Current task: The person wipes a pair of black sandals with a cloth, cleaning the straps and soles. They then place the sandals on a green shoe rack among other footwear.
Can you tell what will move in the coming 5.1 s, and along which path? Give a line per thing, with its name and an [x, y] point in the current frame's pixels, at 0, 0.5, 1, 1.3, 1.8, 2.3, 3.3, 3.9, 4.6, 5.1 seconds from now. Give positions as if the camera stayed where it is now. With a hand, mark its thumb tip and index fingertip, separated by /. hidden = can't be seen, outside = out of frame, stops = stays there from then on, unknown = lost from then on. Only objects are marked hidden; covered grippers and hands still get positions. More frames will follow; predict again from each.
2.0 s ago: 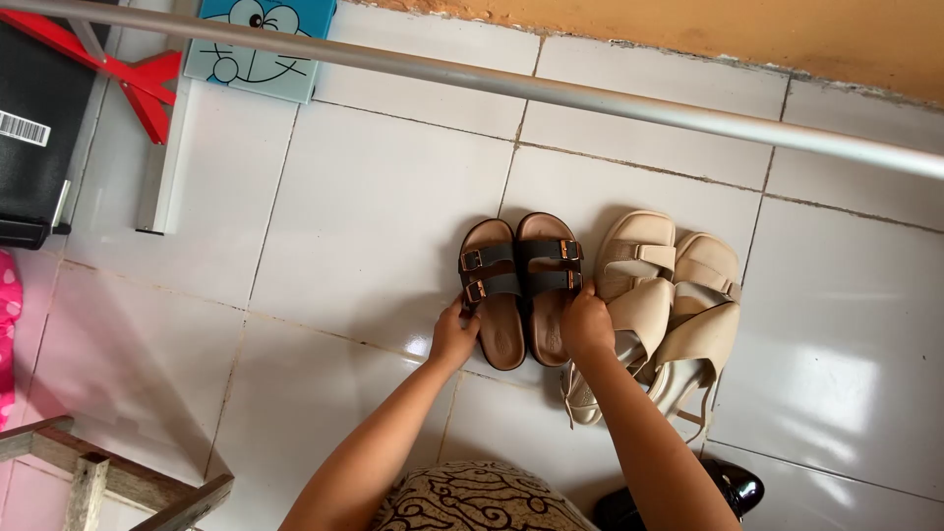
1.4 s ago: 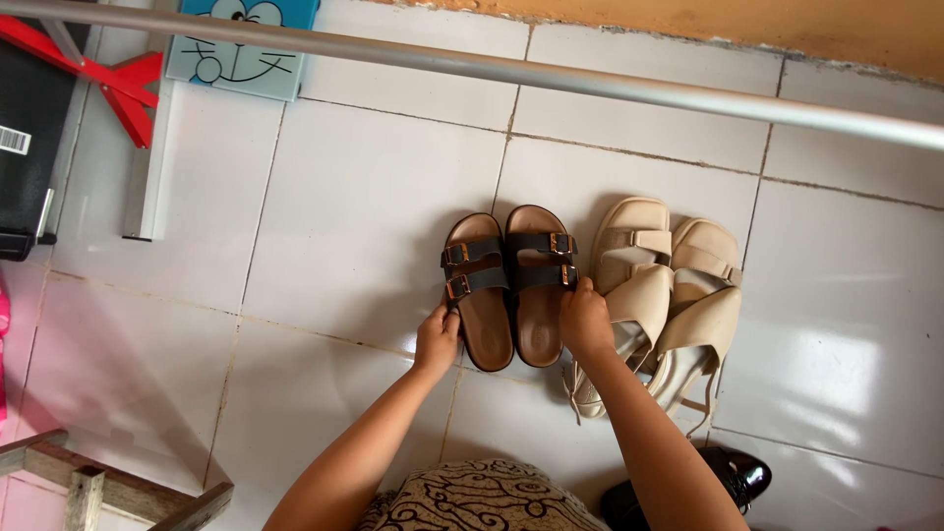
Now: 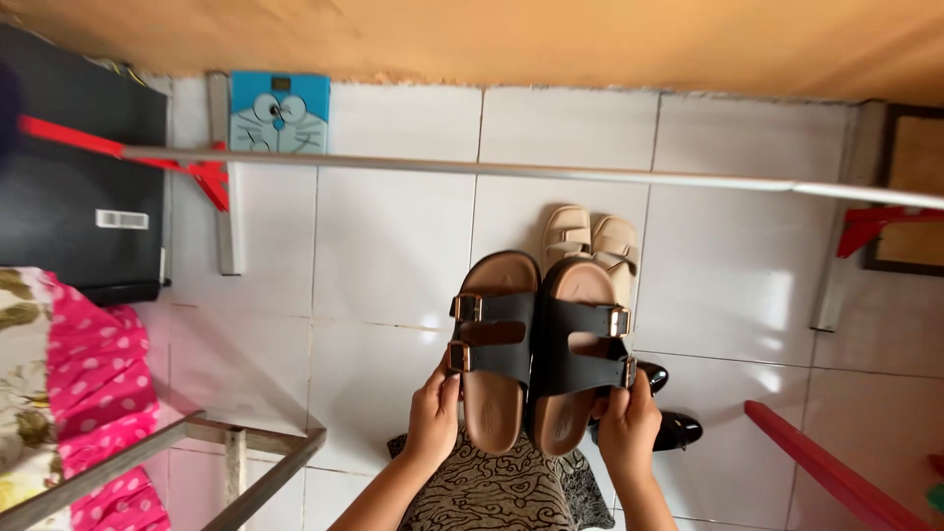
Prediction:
black buckled sandal: [494, 350] [458, 389] [438, 469] [399, 525] outside outside outside outside outside outside
black buckled sandal: [577, 354] [589, 439] outside outside outside outside outside outside outside outside
left hand: [454, 377]/[453, 346] [395, 427]/[404, 377] [336, 524]/[370, 446] outside/[326, 475] outside outside outside outside outside outside
right hand: [625, 386]/[613, 394] [654, 455]/[632, 456] outside outside outside outside outside outside outside outside

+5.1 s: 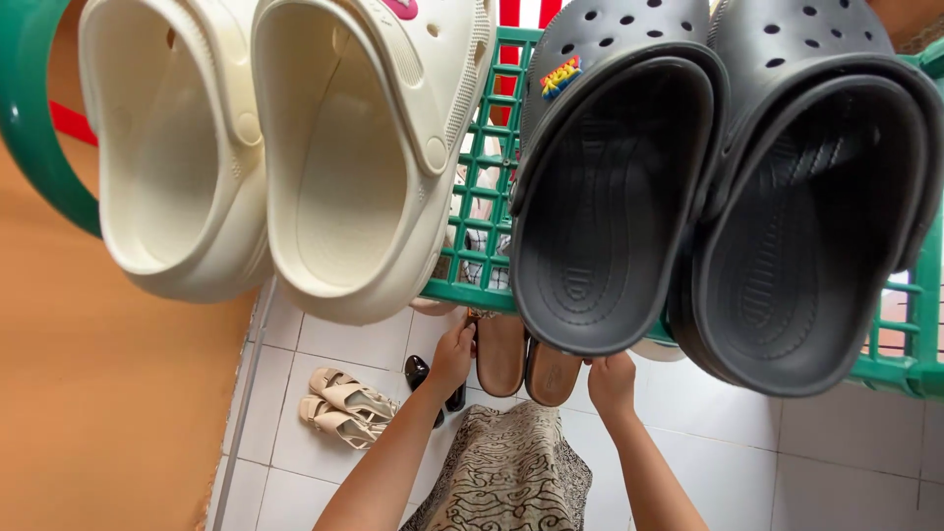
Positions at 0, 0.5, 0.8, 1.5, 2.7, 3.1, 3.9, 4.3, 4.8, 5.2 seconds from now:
black buckled sandal: [500, 351] [507, 347] [511, 350] [483, 353] [438, 430] [425, 435] [388, 469] [381, 470] [394, 425] [388, 403]
black buckled sandal: [553, 369] [546, 344] [549, 346] [556, 360] stops
black and white checkered cloth: [481, 265] [481, 265] [481, 265] [481, 265] [481, 265] [481, 265] [481, 265] [525, 256] [481, 434] outside
left hand: [473, 326]/[475, 313] [471, 309]/[481, 311] [471, 309]/[480, 310] [449, 341]/[450, 330] [374, 440]/[414, 408] [370, 427]/[433, 417] [328, 463]/[403, 443] [322, 462]/[399, 444] [337, 426]/[406, 405] [331, 421]/[400, 389]
right hand: [601, 345]/[592, 357] [603, 332]/[600, 339] [613, 343]/[613, 347] [591, 338]/[598, 334] [461, 463]/[470, 413] [458, 469]/[464, 420] [516, 302]/[539, 238] [540, 259]/[546, 223] [517, 454]/[509, 420] outside/[466, 498]

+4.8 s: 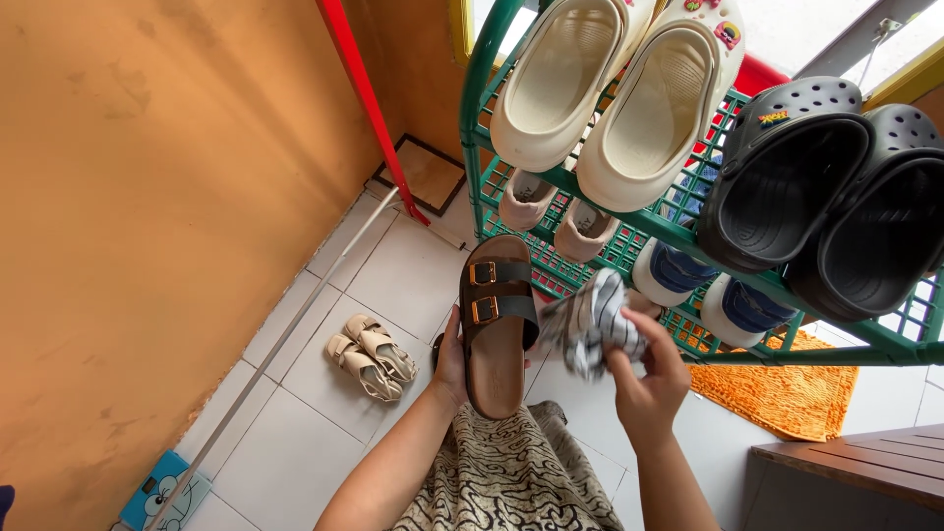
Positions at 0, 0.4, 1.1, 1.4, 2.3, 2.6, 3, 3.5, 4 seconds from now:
black buckled sandal: [497, 323] [498, 306] [499, 310] [483, 307] [441, 316] [431, 316] [441, 303] [455, 314] [449, 303]
black and white checkered cloth: [593, 324] [539, 391] [503, 359] [483, 364] [472, 334] [465, 353] [485, 352] [449, 317] [462, 322]
left hand: [458, 305]/[509, 314] [456, 300]/[505, 303] [465, 289]/[512, 289] [446, 296]/[493, 293] [403, 303]/[456, 293] [392, 300]/[451, 294] [404, 304]/[451, 292] [417, 305]/[441, 302] [426, 311]/[453, 318]
right hand: [613, 348]/[623, 316] [583, 390]/[590, 344] [510, 344]/[508, 329] [488, 358]/[481, 333] [492, 358]/[498, 322] [483, 361]/[492, 324] [534, 320]/[532, 308] [508, 327]/[512, 270] [469, 342]/[501, 339]

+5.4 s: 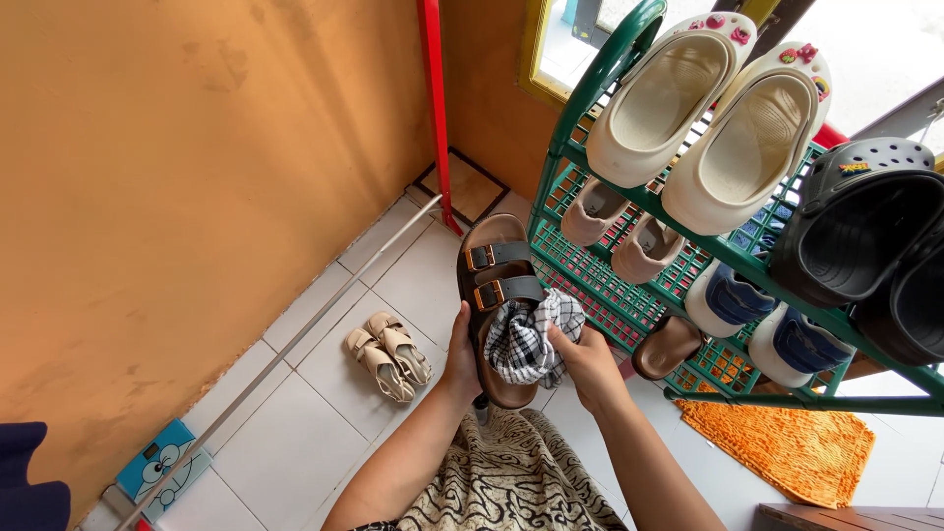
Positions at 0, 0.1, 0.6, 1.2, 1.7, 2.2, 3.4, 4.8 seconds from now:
black buckled sandal: [500, 307] [495, 307] [475, 301] [472, 301] [484, 307] [475, 305] [474, 303] [519, 314]
black and white checkered cloth: [533, 338] [532, 338] [576, 313] [586, 307] [514, 350] [513, 352] [506, 322] [525, 283]
left hand: [465, 290]/[511, 287] [463, 287]/[514, 284] [452, 286]/[492, 282] [455, 289]/[488, 286] [454, 290]/[502, 289] [447, 291]/[492, 278] [449, 294]/[493, 285] [489, 295]/[526, 298]
right hand: [547, 328]/[559, 320] [557, 310]/[544, 326] [622, 289]/[630, 341] [585, 321]/[609, 312] [521, 331]/[519, 324] [516, 321]/[544, 318] [511, 357]/[513, 327] [508, 325]/[505, 290]

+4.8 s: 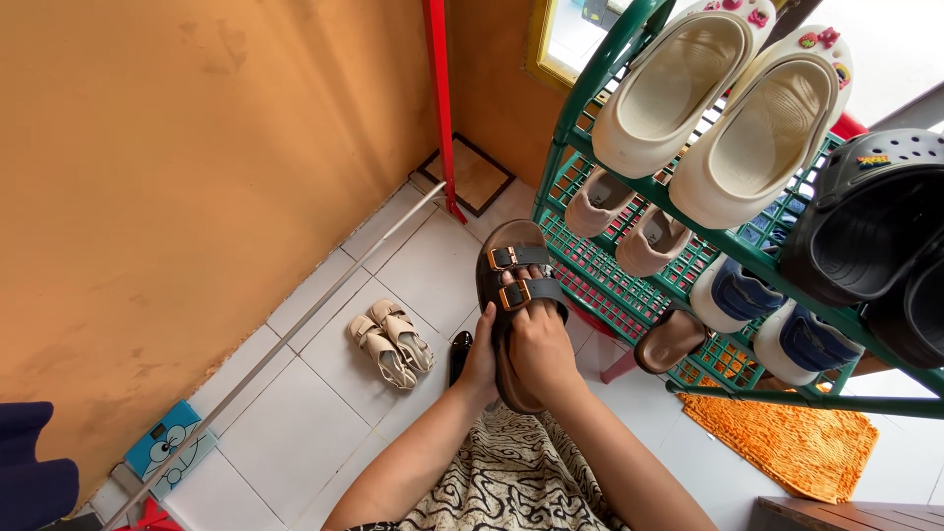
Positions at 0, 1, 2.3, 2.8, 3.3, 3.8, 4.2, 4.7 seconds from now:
black buckled sandal: [521, 307] [503, 297] [489, 287] [496, 298] [465, 279] [490, 292] [472, 288] [413, 268]
black and white checkered cloth: [528, 276] [509, 268] [488, 303] [493, 271] [478, 318] [493, 267] [483, 272] [489, 315]
left hand: [491, 287]/[528, 291] [470, 279]/[511, 275] [454, 268]/[496, 268] [460, 275]/[498, 273] [429, 280]/[496, 280] [454, 277]/[492, 275] [437, 278]/[474, 277] [381, 275]/[434, 256]
right hand: [510, 318]/[508, 282] [486, 323]/[503, 314] [476, 315]/[483, 299] [490, 330]/[505, 320] [486, 369]/[468, 339] [497, 320]/[498, 313] [481, 327]/[487, 305] [513, 350]/[489, 317]

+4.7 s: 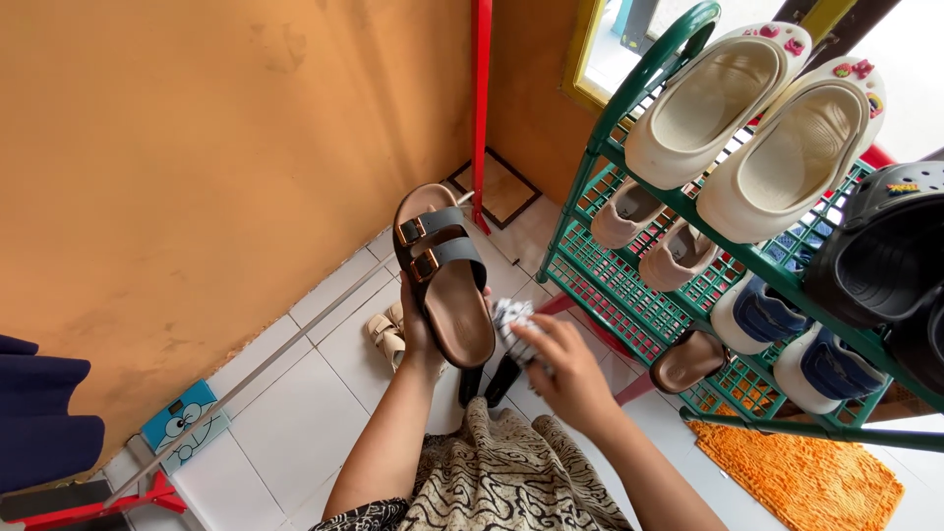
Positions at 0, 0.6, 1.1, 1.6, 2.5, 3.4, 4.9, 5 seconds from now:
black buckled sandal: [443, 274] [483, 301] [493, 306] [498, 316] [522, 328] [519, 330] [469, 298] [463, 295]
black and white checkered cloth: [515, 324] [530, 324] [535, 308] [575, 302] [571, 294] [592, 286] [511, 327] [509, 339]
left hand: [412, 278]/[464, 264] [442, 283]/[496, 296] [449, 291]/[506, 300] [461, 289]/[512, 316] [484, 302]/[533, 314] [488, 302]/[528, 315] [418, 334]/[460, 341] [414, 333]/[456, 340]
right hand: [536, 362]/[515, 326] [535, 350]/[510, 313] [541, 335]/[507, 321] [587, 326]/[555, 307] [585, 327]/[544, 312] [606, 316]/[565, 293] [527, 359]/[498, 317] [533, 370]/[491, 337]

